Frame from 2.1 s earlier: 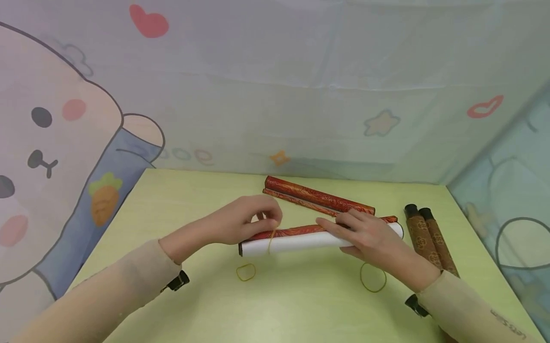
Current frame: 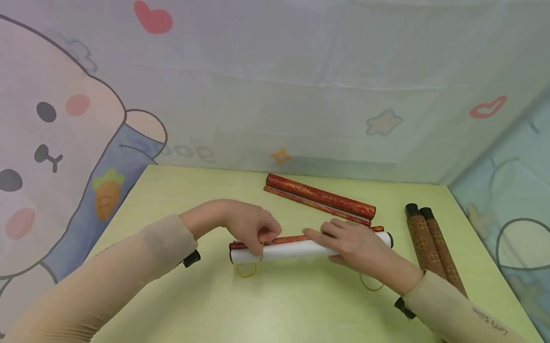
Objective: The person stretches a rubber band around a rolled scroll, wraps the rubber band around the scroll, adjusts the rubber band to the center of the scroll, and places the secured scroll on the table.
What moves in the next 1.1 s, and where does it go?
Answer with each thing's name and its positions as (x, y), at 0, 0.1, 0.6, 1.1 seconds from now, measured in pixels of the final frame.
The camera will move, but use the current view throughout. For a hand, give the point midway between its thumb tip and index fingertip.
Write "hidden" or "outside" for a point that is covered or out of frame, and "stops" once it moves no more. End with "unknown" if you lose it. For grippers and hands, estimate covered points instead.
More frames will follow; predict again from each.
yellow rubber band: (261, 253) (264, 253) (274, 254) (278, 252)
left hand: (258, 236) (259, 234) (274, 237) (281, 235)

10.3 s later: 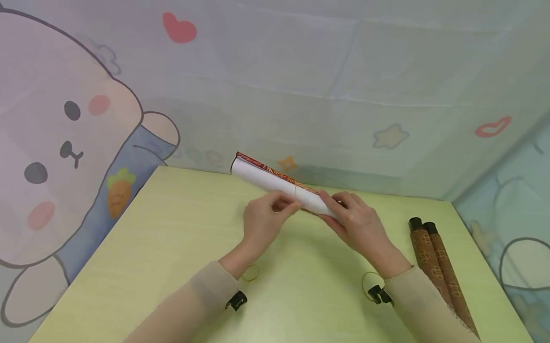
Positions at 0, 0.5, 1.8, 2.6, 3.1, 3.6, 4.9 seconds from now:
white rolled scroll with red trim: (297, 191) (291, 196) (298, 191) (303, 191) (300, 197) (292, 215) (255, 209)
yellow rubber band: (296, 191) (303, 199) (300, 192) (307, 192) (305, 199) (295, 217) (255, 209)
left hand: (296, 203) (308, 208) (298, 201) (296, 203) (282, 202) (276, 212) (255, 241)
right hand: (316, 204) (312, 206) (316, 201) (319, 200) (318, 205) (310, 219) (270, 209)

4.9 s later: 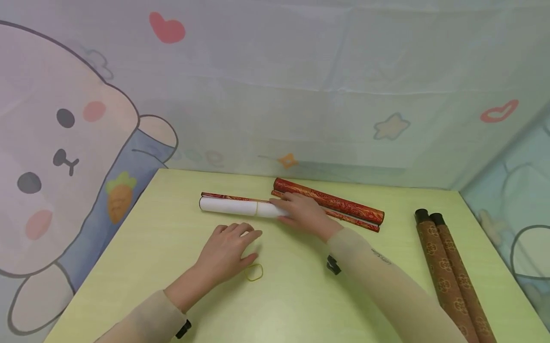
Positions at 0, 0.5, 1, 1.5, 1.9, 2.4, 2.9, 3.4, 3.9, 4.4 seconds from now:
yellow rubber band: (254, 272) (254, 272) (254, 272) (254, 272) (254, 272) (254, 272) (256, 273) (255, 274) (259, 260) (270, 242)
left hand: (258, 240) (257, 241) (258, 244) (260, 251) (260, 254) (257, 259) (256, 258) (257, 256) (259, 249) (269, 243)
right hand: (272, 208) (273, 208) (278, 208) (295, 213) (313, 218) (330, 230) (328, 240) (330, 243) (328, 243) (320, 240)

